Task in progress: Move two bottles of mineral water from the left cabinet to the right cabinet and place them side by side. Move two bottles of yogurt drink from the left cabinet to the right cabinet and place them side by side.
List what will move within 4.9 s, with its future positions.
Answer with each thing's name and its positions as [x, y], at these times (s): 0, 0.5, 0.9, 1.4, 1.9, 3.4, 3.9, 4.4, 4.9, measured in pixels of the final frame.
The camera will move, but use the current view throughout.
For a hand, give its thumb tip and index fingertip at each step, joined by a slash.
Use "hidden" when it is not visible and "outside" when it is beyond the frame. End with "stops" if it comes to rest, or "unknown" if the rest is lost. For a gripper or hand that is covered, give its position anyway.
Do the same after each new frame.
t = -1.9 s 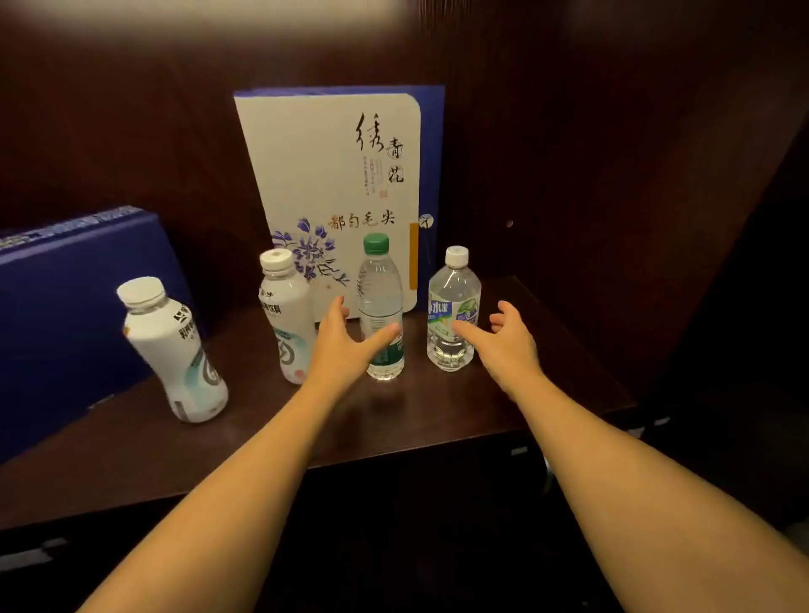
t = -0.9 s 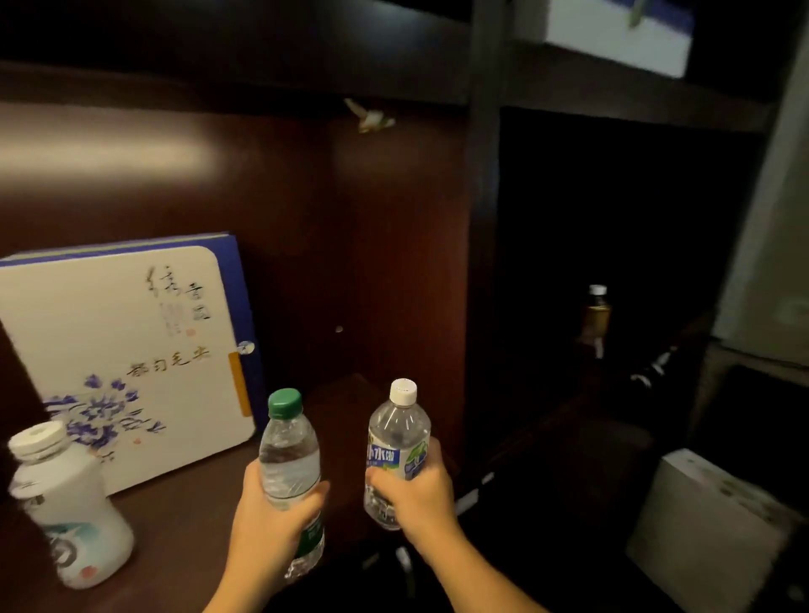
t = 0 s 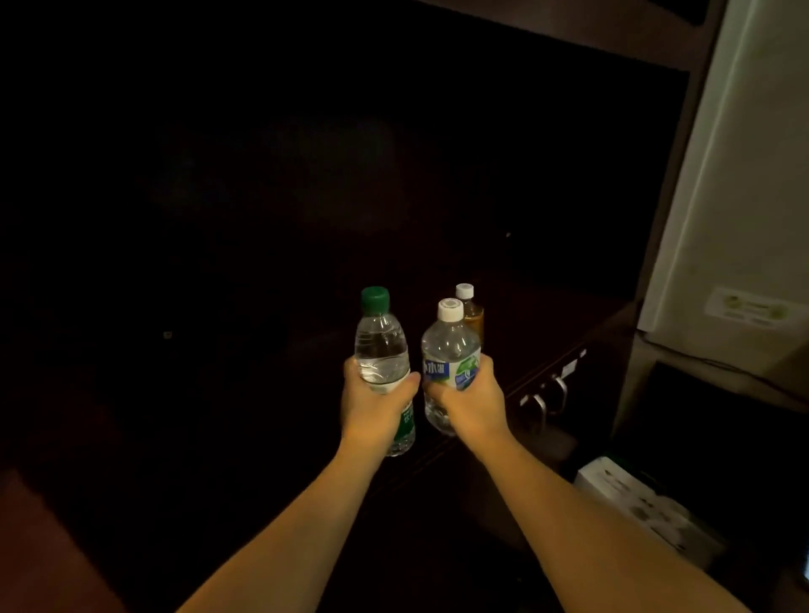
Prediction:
clear bottle with white cap and blue label: [450, 367] [431, 350] stops
white yogurt drink bottle: hidden hidden hidden hidden hidden hidden outside [254, 431] [237, 426]
white yogurt drink bottle: outside outside outside outside outside outside [393, 531] [346, 399] [315, 396]
left hand: [419, 378]/[383, 358] [410, 366]/[377, 349] [408, 380]/[351, 355] [236, 551]/[218, 497] unknown
right hand: [423, 387]/[459, 358] [412, 370]/[437, 348] [415, 378]/[440, 353] [309, 489]/[337, 471] outside outside [340, 560]/[395, 511] [317, 423]/[340, 397] [293, 425]/[310, 421]

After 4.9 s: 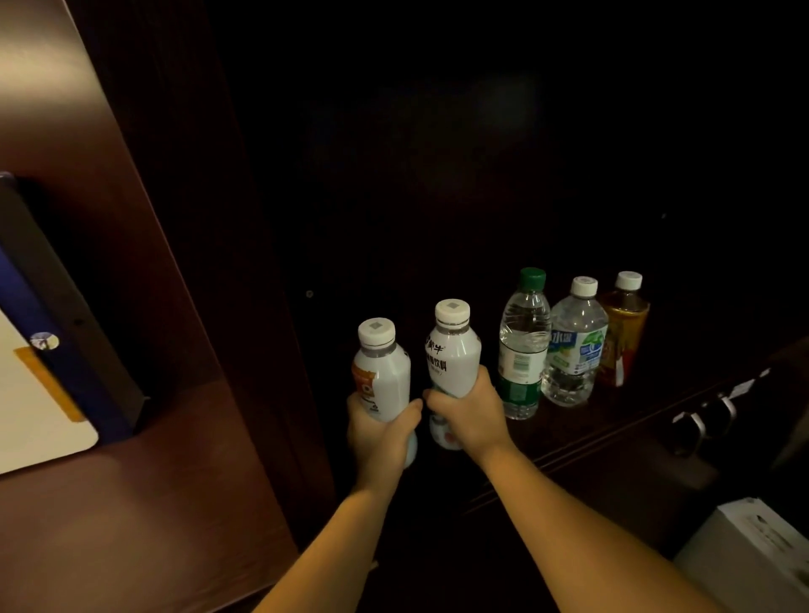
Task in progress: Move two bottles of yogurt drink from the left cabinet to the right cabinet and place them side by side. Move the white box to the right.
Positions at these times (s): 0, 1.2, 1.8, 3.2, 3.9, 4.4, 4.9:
white yogurt drink bottle: [384, 391] [170, 539] hidden hidden hidden hidden hidden
white yogurt drink bottle: [453, 373] [383, 413] [383, 413] [383, 413] [383, 413] [383, 413] hidden
white tea gift box with blue flowers: [51, 354] [51, 354] [51, 354] outside outside [16, 426] outside
left hand: [418, 406]/[380, 386] outside outside outside outside outside unknown
right hand: [429, 398]/[444, 397] outside/[47, 565] [7, 416]/[101, 370] outside/[52, 502] outside/[89, 484] [14, 561]/[120, 485] outside

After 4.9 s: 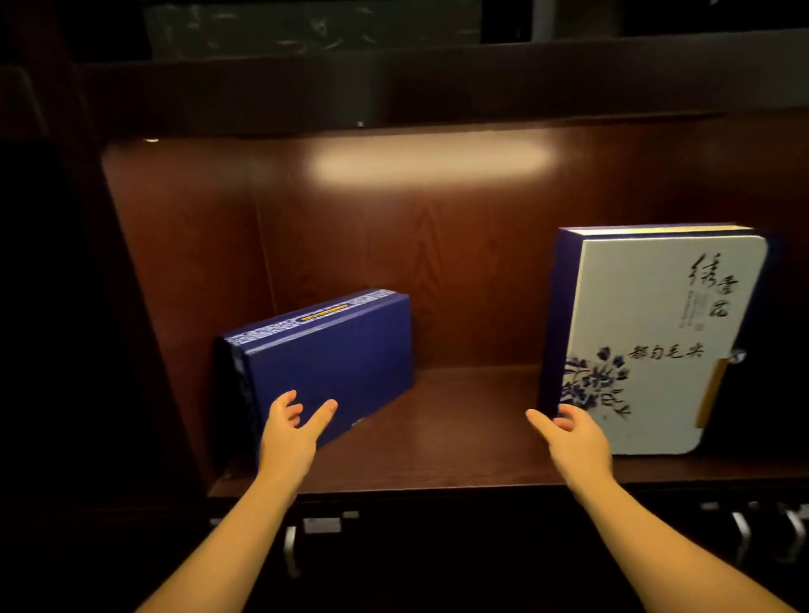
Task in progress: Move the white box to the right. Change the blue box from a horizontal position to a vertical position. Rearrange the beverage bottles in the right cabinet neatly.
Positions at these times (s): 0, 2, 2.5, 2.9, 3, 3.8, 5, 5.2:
blue gift box with patterned band: [326, 373] [368, 374] [365, 389] [363, 398] [360, 382] [368, 390] [456, 393] [456, 393]
left hand: [331, 401]/[295, 390] [368, 440]/[360, 418] unknown
right hand: [532, 408]/[557, 408] [360, 325]/[357, 339] unknown

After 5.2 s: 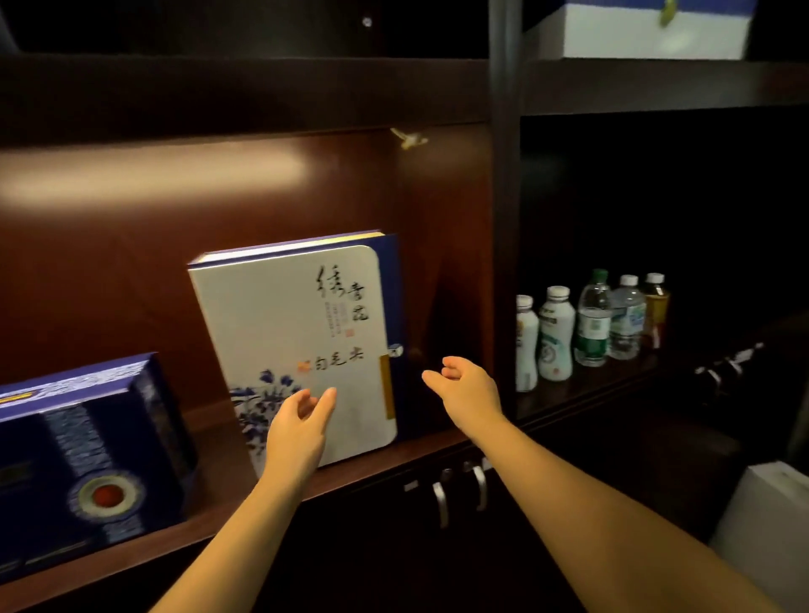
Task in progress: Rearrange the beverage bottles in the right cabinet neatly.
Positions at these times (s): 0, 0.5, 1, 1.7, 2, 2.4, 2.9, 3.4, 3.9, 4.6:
white yogurt drink bottle: [526, 344] [526, 344] [517, 340] [509, 342] [502, 345] [503, 346] [516, 342] stops
left hand: [330, 386]/[308, 387] [546, 362]/[514, 357] [557, 355]/[512, 348] [543, 362]/[497, 354] [530, 370]/[490, 362] [530, 376]/[494, 366] [587, 377]/[550, 364] [615, 347]/[570, 343] [610, 348]/[574, 339] [609, 351]/[573, 341]
right hand: [427, 371]/[444, 357] [577, 343]/[591, 337] [558, 343]/[574, 329] [550, 357]/[548, 335] [547, 367]/[549, 349] [551, 366]/[553, 348] [597, 358]/[597, 349] [610, 335]/[634, 327] [608, 341]/[623, 321] [636, 331]/[646, 324]

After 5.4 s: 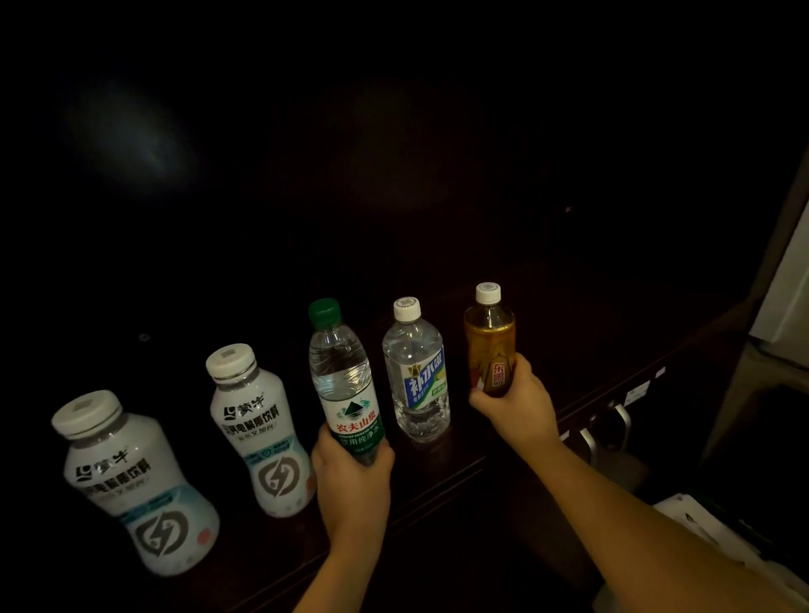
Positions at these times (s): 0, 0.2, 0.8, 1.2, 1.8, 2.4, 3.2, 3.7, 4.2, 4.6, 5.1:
clear water bottle with green cap: [345, 384] [345, 384] [344, 389] [346, 385] [324, 399] [318, 403] stops
clear bottle with white cap and blue label: [416, 370] [416, 370] [416, 370] [416, 370] [416, 370] [413, 372] [371, 395] [364, 396] stops
white yogurt drink bottle: [137, 484] [137, 484] [137, 484] [141, 475] [184, 462] [187, 463] [190, 459] [187, 463] [190, 460] [192, 460] [179, 471]
amber tea bottle with white cap: [490, 343] [489, 342] [487, 350] [487, 350] [487, 350] [487, 350] [487, 350] [481, 350] [426, 371] [426, 370] [385, 399]
left hand: [388, 442]/[337, 420] [388, 442]/[337, 420] [287, 572]/[214, 540] [205, 522]/[151, 500] [249, 508]/[185, 489] [251, 508]/[196, 493] [252, 507]/[203, 493] [249, 508]/[200, 500] [252, 509]/[203, 497] [253, 511]/[199, 495] [123, 563]/[87, 530]
right hand: [469, 391]/[493, 363] [472, 393]/[492, 363] [366, 483]/[396, 418] [331, 457]/[356, 410] [303, 479]/[346, 415] [392, 421]/[424, 383] [372, 437]/[411, 393] [466, 394]/[481, 373] [414, 426]/[434, 385] [410, 426]/[445, 380] [325, 475]/[363, 456]

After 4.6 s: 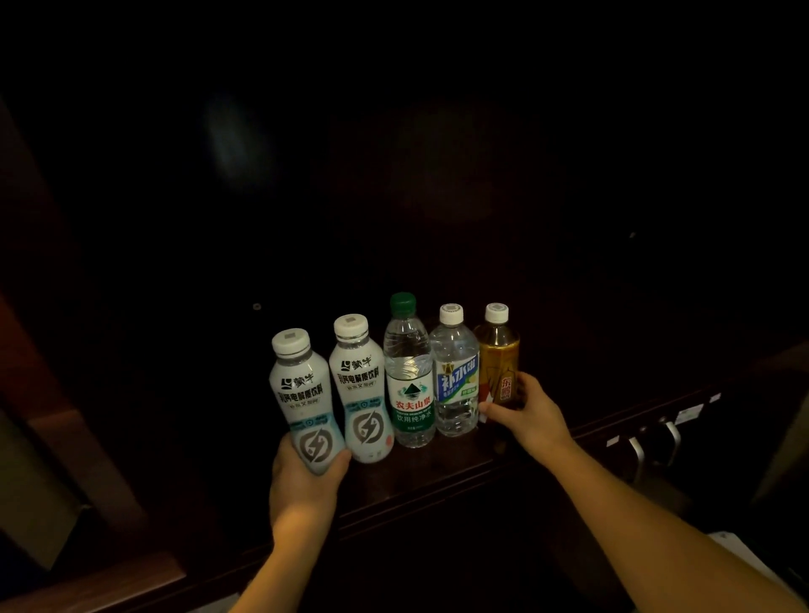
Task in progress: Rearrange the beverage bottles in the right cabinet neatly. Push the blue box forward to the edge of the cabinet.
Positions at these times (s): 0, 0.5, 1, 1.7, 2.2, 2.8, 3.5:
amber tea bottle with white cap: [497, 360] [481, 367] [481, 367] hidden hidden hidden hidden
left hand: [349, 451]/[306, 433] [292, 450]/[254, 431] [99, 510]/[105, 461] outside unknown
right hand: [479, 406]/[509, 373] [432, 417]/[455, 411] [296, 468]/[364, 428] outside outside outside outside

